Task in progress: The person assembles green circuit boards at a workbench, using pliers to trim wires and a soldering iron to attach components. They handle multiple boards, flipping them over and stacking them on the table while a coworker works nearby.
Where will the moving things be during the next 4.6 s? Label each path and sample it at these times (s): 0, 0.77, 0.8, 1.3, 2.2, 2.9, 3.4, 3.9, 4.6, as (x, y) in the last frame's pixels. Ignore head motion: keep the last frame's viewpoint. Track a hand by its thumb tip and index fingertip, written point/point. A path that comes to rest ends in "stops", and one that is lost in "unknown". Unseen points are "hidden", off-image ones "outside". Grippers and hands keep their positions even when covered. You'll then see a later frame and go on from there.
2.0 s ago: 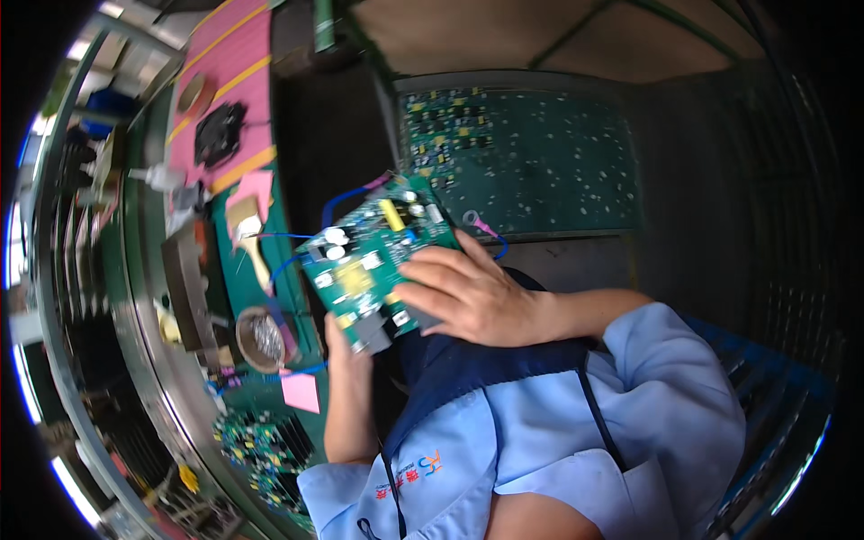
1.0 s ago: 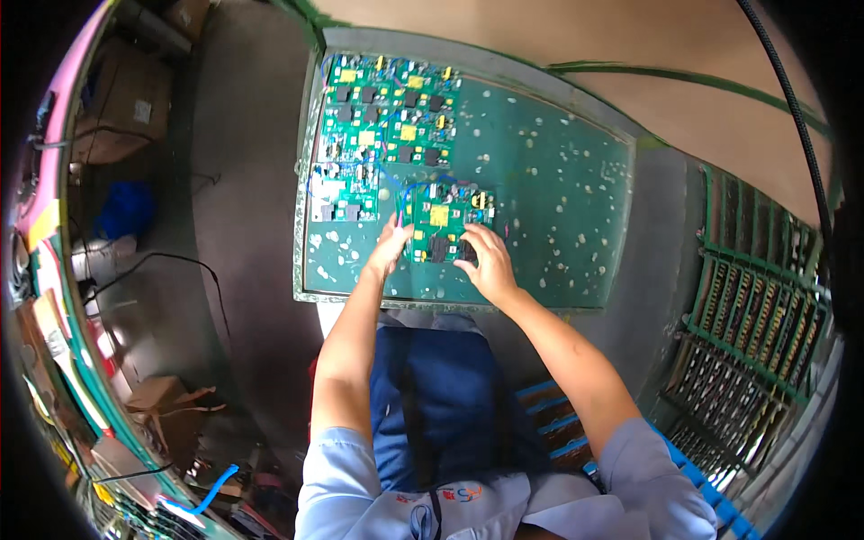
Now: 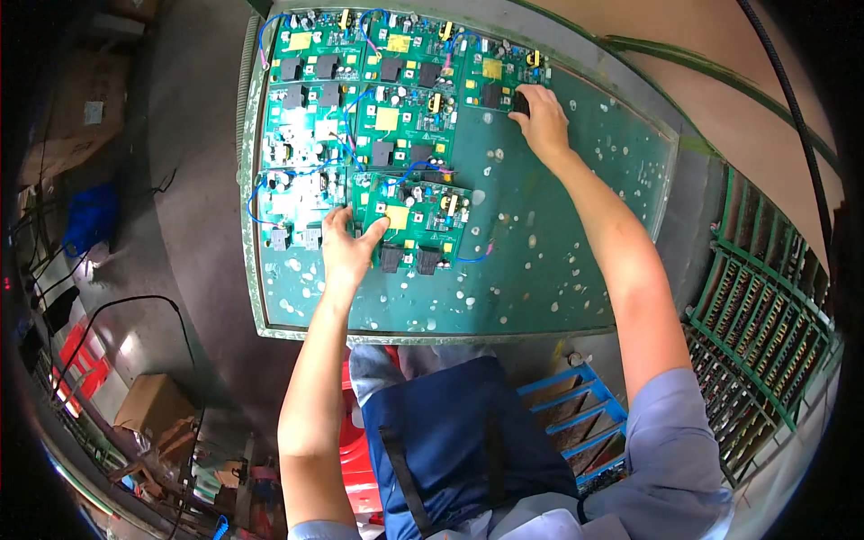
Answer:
green circuit board with black relays: (416, 227) (414, 216) (413, 217) (509, 156) (497, 147) stops
green circuit board with black relays: hidden hidden hidden (396, 242) (303, 285) (304, 288) stops
green circuit board with black relays: hidden hidden hidden (409, 186) (403, 207) (401, 204) (400, 206) (399, 207) (383, 204)
left hand: (384, 223)/(353, 213) (357, 212)/(360, 206) (358, 212)/(361, 206) (348, 251)/(353, 242) (279, 291)/(260, 279) (327, 309)/(291, 276) (328, 242)/(321, 218) (323, 252)/(310, 225) (314, 490)/(299, 474)
right hand: (513, 115)/(521, 90) (418, 261)/(409, 239) (424, 261)/(416, 240) (513, 196)/(507, 174) (413, 252)/(400, 235) (410, 246)/(397, 233) (407, 245)/(398, 232) (407, 252)/(395, 237) (357, 363)/(348, 357)

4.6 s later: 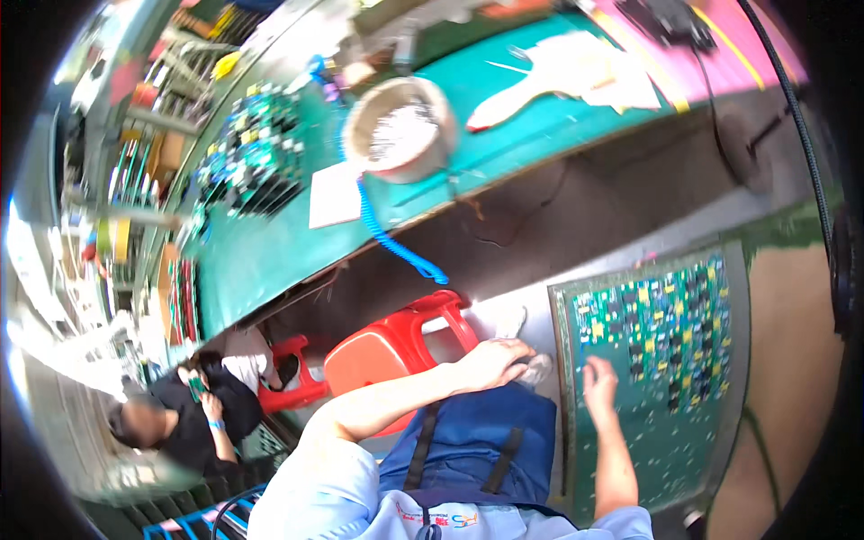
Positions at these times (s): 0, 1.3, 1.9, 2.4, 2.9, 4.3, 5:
green circuit board with black relays: (263, 169) (286, 172) (240, 337) (592, 437) (622, 442) (699, 386) (699, 386)
green circuit board with black relays: hidden hidden hidden hidden hidden (630, 440) (687, 456)
left hand: (523, 370)/(530, 355) (267, 181)/(286, 172) (235, 293)/(250, 279) (606, 411)/(607, 418) (642, 422)/(639, 424) (619, 444)/(634, 447) (678, 459)/(690, 462)
right hand: (589, 369)/(591, 362) (298, 189)/(272, 177) (270, 433)/(238, 407) (573, 499)/(603, 489) (617, 474)/(636, 469) (690, 438)/(701, 436) (618, 451)/(628, 446)

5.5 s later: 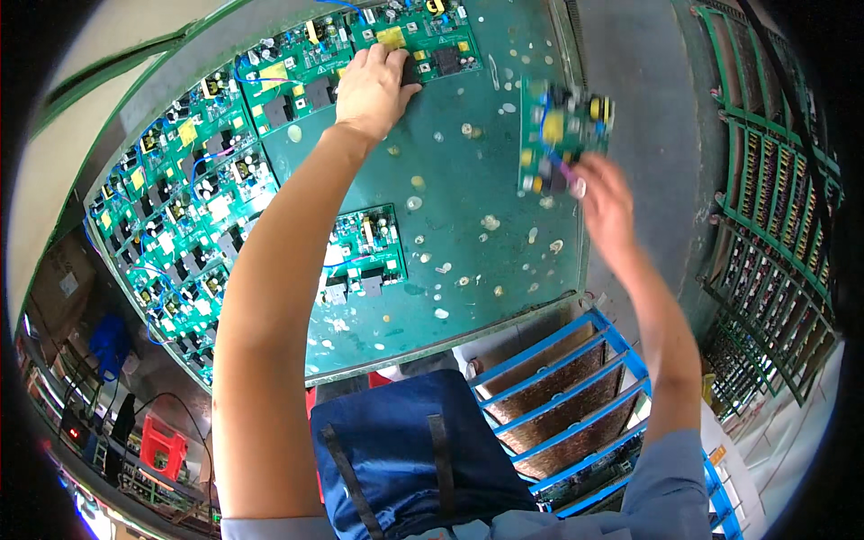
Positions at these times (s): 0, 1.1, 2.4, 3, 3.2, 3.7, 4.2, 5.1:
green circuit board with black relays: (413, 40) (379, 45) stops
green circuit board with black relays: (564, 138) (506, 26) stops
green circuit board with black relays: (359, 252) (361, 243) (323, 164) stops
left hand: (413, 83)/(401, 51) (347, 296)/(358, 272) (372, 478)/(364, 468) outside outside outside outside outside
right hand: (576, 189)/(570, 172) (410, 296)/(388, 270) (396, 311)/(371, 299) outside outside outside outside outside

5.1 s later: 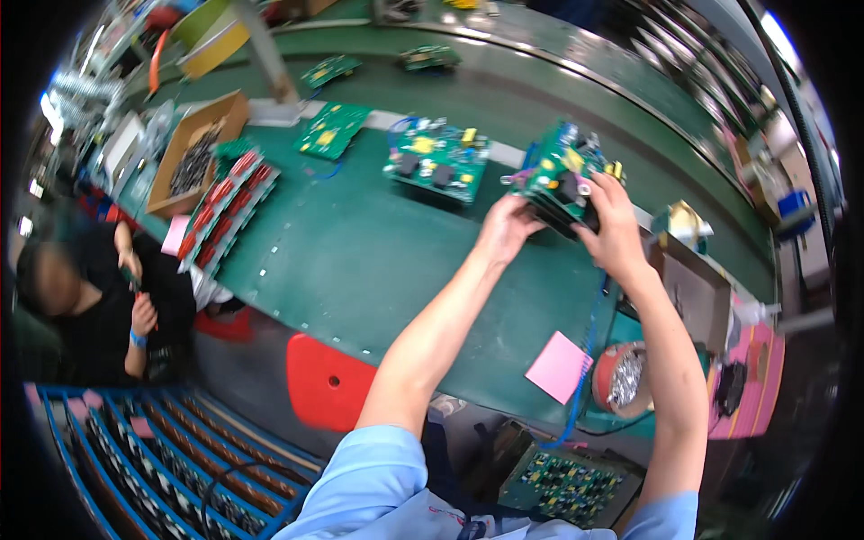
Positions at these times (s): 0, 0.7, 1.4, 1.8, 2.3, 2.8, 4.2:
green circuit board with black relays: (570, 173) outside outside outside outside outside outside
green circuit board with black relays: hidden hidden hidden hidden (514, 539) (510, 534) (561, 515)
left hand: (520, 196)/(532, 192) (595, 539)/(610, 519) (496, 526)/(504, 524) (498, 523)/(501, 516) (491, 535)/(505, 539) (496, 524)/(507, 531) (539, 513)/(554, 512)
right hand: (582, 227)/(587, 180) outside outside outside outside outside outside

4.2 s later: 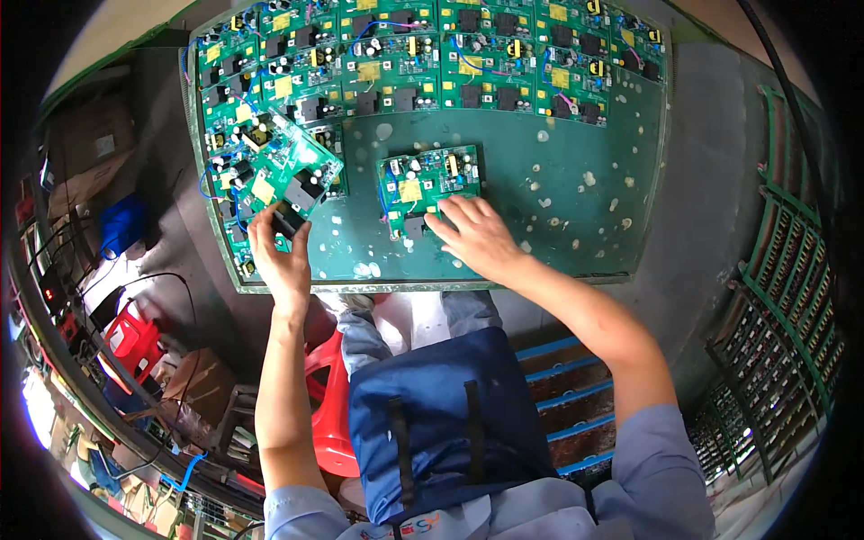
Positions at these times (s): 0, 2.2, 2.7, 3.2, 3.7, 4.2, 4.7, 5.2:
green circuit board with black relays: (279, 173) (336, 238) (333, 235) (331, 238) (320, 243) hidden hidden hidden
green circuit board with black relays: (431, 190) (399, 160) (396, 150) (394, 151) (338, 179) hidden hidden hidden
left hand: (308, 226)/(280, 205) (326, 276)/(325, 255) (322, 267)/(320, 246) (322, 270)/(317, 248) (370, 366)/(364, 351) (388, 406)/(380, 392) (290, 515)/(290, 512) (275, 505)/(275, 511)
right hand: (452, 240)/(441, 219) (438, 200)/(424, 185) (432, 186)/(416, 169) (430, 188)/(413, 168) (367, 314)/(357, 304) (340, 401)/(328, 393) (276, 532)/(274, 532) (194, 504)/(195, 504)

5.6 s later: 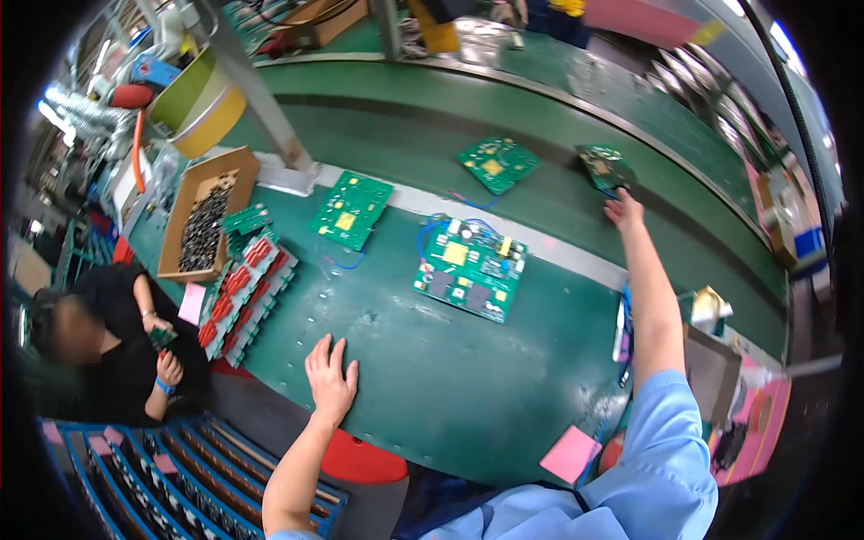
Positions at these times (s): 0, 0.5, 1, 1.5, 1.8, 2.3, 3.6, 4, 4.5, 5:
green circuit board with yellow patches: (607, 169) (602, 158) (522, 155) (535, 161) (532, 157) (437, 130) (378, 132) (345, 189) stops
green circuit board with yellow patches: (498, 163) (498, 163) (498, 163) (513, 182) (517, 181) (421, 166) (355, 167) (337, 224) stops
right hand: (617, 185)/(615, 191) (613, 168)/(608, 164) (537, 167)/(532, 166) (550, 161)/(546, 175) (546, 158)/(544, 164) (457, 127)/(458, 130) (390, 125)/(394, 128) (355, 180)/(359, 180) (405, 159)/(426, 140) (505, 260)/(509, 253)

